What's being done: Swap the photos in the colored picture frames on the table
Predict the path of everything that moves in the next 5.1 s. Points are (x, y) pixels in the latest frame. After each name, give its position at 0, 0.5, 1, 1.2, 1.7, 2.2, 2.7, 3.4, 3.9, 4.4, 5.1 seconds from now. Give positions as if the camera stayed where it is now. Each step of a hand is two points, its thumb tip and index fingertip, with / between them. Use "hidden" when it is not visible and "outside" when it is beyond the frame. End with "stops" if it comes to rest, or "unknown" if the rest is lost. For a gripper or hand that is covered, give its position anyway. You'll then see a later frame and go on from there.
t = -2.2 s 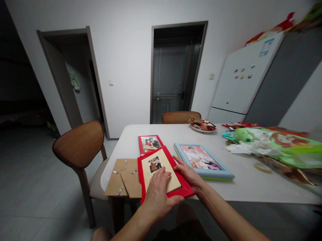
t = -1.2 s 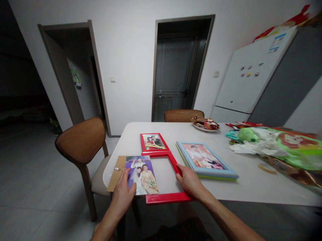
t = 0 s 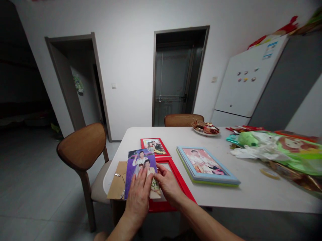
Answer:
purple wedding photo with cream back: (142, 174) (155, 164) (170, 177) (167, 176) (165, 177) (163, 178) (162, 180) (165, 179) hidden hidden hidden
brown frame backing board: (118, 179) (118, 179) (118, 179) (118, 179) (118, 179) (118, 179) (118, 179) (127, 173) (163, 179) (163, 179) (160, 177)
left hand: (144, 190)/(152, 174) (152, 174)/(153, 166) (155, 189)/(150, 173) (160, 200)/(156, 179) (160, 209)/(148, 177) (161, 213)/(150, 178) (143, 211)/(139, 183) (128, 191)/(124, 175) (165, 202)/(160, 182) (162, 199)/(162, 188) (157, 209)/(156, 193)
right hand: (152, 174)/(149, 161) (160, 170)/(157, 169) (177, 171)/(171, 164) (174, 172)/(167, 165) (171, 173)/(164, 166) (172, 171)/(170, 172) (168, 176)/(168, 171) (138, 188)/(134, 178) (181, 188)/(172, 181) (179, 193)/(171, 184) (168, 176)/(168, 175)

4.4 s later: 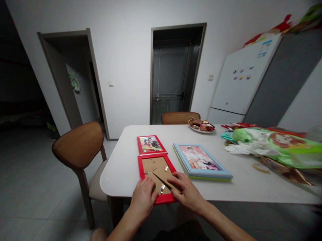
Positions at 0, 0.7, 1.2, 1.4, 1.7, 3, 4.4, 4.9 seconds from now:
red picture frame: (159, 177) (159, 177) (159, 177) (159, 177) (159, 177) (159, 177) (159, 156) (195, 150)
left hand: (158, 195)/(157, 185) (153, 205)/(152, 190) (153, 206)/(152, 193) (153, 206)/(152, 193) (152, 206)/(151, 195) (152, 204)/(152, 191) (160, 176)/(159, 169) (187, 162)/(184, 161)
right hand: (174, 189)/(167, 181) (164, 173)/(164, 172) (165, 173)/(165, 172) (162, 189)/(155, 188) (162, 195)/(157, 195) (144, 173)/(142, 175) (167, 166)/(162, 167) (208, 153)/(204, 146)

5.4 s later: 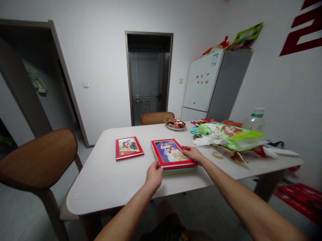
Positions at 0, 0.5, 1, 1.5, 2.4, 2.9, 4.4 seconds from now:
red picture frame: (128, 147) (128, 148) (126, 162) (122, 173) (109, 170) (120, 178) (112, 185)
colorful couple photo with white back: (128, 147) (128, 147) (127, 162) (125, 171) hidden hidden hidden
brown frame backing board: hidden hidden hidden hidden (118, 168) (128, 176) (128, 176)
left hand: (162, 169)/(162, 161) (133, 164)/(130, 154) (125, 186)/(123, 172) (126, 202)/(121, 185) (108, 181)/(101, 169) (113, 196)/(110, 184) (122, 206)/(123, 196)
right hand: (182, 151)/(180, 147) (147, 166)/(142, 162) (146, 171)/(146, 162) unknown

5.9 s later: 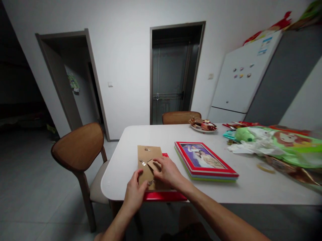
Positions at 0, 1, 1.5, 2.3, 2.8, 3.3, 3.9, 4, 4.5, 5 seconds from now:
red picture frame: (164, 182) (160, 175) (158, 174) (159, 177) stops
colorful couple photo with white back: hidden (160, 173) (152, 163) (135, 175) (134, 175) (138, 166) (159, 173) (159, 173) (157, 176) (159, 169)
brown frame backing board: (152, 168) (113, 178) (113, 178) (113, 178) (113, 178) (113, 178) (113, 178) (113, 178) (113, 178) (119, 178)
left hand: (146, 181)/(144, 170) (137, 183)/(136, 172) (153, 181)/(156, 165) (122, 186)/(118, 176) (142, 193)/(143, 176) (129, 167)/(129, 161) (149, 191)/(149, 178) (149, 191)/(150, 179) (145, 195)/(146, 180) (110, 198)/(109, 184)
right hand: (155, 171)/(152, 161) (172, 168)/(172, 156) (166, 165)/(168, 152) (173, 172)/(172, 167) (145, 172)/(145, 160) (149, 168)/(146, 162) (167, 165)/(160, 161) (166, 164)/(161, 162) (165, 166)/(166, 162) (120, 201)/(123, 184)

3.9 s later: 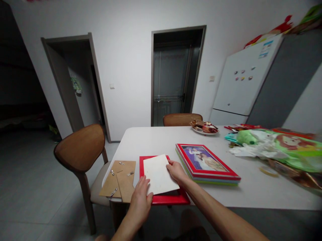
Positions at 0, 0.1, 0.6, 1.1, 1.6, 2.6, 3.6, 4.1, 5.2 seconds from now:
brown frame backing board: (119, 179) (119, 179) (119, 179) (120, 179) (147, 174) (158, 175) stops
left hand: (150, 193)/(150, 180) (150, 193)/(151, 181) (146, 197)/(147, 182) (111, 200)/(110, 186) (143, 192)/(141, 179) (157, 201)/(156, 188) (155, 200)/(153, 183) (155, 201)/(154, 187) (155, 208)/(154, 187)
right hand: (168, 167)/(161, 163) (167, 167)/(162, 164) (166, 168)/(167, 164) (121, 203)/(124, 185) (162, 187)/(155, 176) (167, 173)/(165, 170) (161, 202)/(157, 191) (162, 203)/(156, 194) (145, 172)/(145, 174)

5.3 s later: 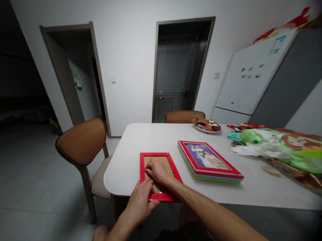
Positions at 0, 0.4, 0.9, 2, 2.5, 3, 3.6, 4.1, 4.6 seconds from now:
red picture frame: (207, 157) (207, 157) (207, 157) (207, 157) (215, 172) (178, 159) (158, 149) (167, 149) hidden
red picture frame: (160, 175) (161, 178) (163, 179) (207, 142) (208, 153) (179, 144) (159, 136) (165, 135) (165, 135)
colorful couple photo with white back: hidden hidden hidden (204, 141) (207, 151) (179, 143) (159, 136) (167, 132) (167, 132)
light blue picture frame: (212, 177) (212, 177) (212, 177) (212, 177) (215, 176) (178, 162) (158, 151) (167, 150) hidden
green picture frame: (213, 179) (213, 179) (213, 179) (213, 179) (215, 178) (178, 164) (158, 153) (167, 152) hidden
left hand: (156, 202)/(156, 182) (158, 206)/(156, 184) (158, 210)/(158, 190) (200, 155)/(187, 143) (198, 168)/(193, 157) (167, 159)/(165, 153) (150, 147)/(148, 146) (169, 134)/(156, 115) (150, 130)/(159, 146)
right hand: (146, 169)/(146, 170) (153, 160)/(153, 162) (156, 155)/(156, 158) (214, 145)/(211, 146) (221, 154)/(217, 156) (193, 152)/(186, 151) (174, 141)/(172, 140) (173, 139)/(176, 115) (174, 132)/(168, 146)

